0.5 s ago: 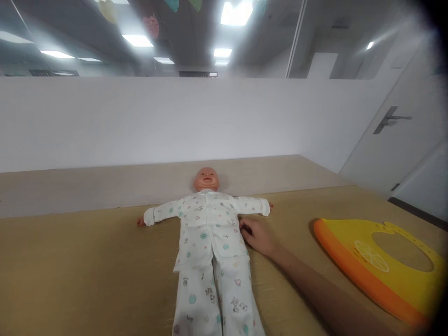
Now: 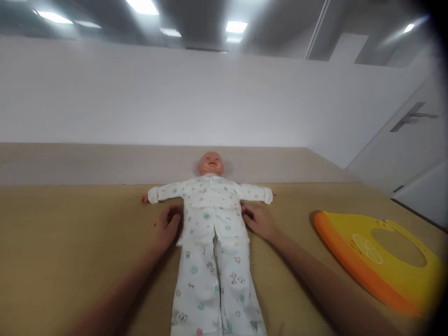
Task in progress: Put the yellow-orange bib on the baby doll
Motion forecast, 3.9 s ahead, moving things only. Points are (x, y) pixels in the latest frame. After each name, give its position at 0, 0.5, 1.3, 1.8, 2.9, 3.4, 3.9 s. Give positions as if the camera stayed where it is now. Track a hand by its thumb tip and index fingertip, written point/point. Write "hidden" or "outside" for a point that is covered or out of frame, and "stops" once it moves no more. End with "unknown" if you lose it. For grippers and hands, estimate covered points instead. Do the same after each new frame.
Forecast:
left hand: (178, 213)/(182, 210) (185, 217)/(189, 212) (185, 219)/(190, 215) (181, 217)/(185, 210) (149, 198)/(147, 199) unknown
right hand: (246, 216)/(243, 218) (248, 215)/(245, 217) (247, 216)/(244, 218) (288, 217)/(285, 218) (271, 193)/(271, 199) (272, 192)/(272, 201) (270, 190)/(275, 200)

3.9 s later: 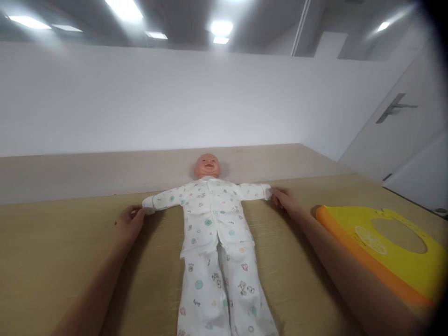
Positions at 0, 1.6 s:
left hand: (146, 210)/(145, 209) (162, 217)/(162, 216)
right hand: (270, 189)/(275, 199) (255, 212)/(254, 205)

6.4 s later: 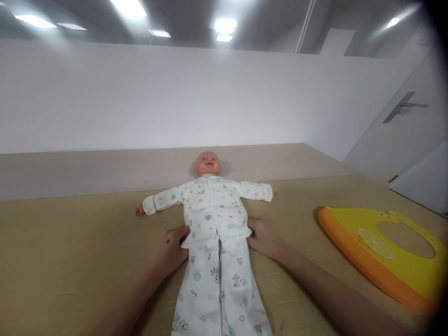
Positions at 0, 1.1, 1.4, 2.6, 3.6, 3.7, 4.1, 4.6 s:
left hand: (187, 243)/(188, 248) (184, 249)/(188, 245) (181, 251)/(183, 248) (181, 256)/(173, 255) (180, 254)/(172, 260) (183, 249)/(170, 259) (171, 230)/(162, 242) (177, 233)/(173, 244)

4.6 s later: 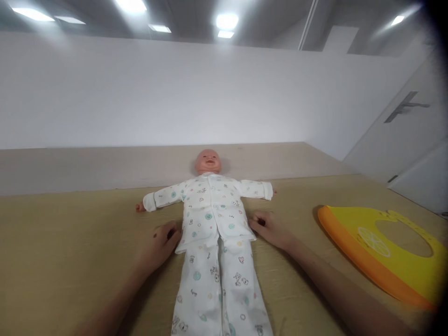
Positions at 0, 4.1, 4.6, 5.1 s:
yellow-orange bib: (376, 243) (211, 190) (213, 178) (197, 160)
right hand: (251, 221)/(260, 229) (256, 122)/(247, 122) (243, 117)/(235, 117) (224, 132)/(217, 130)

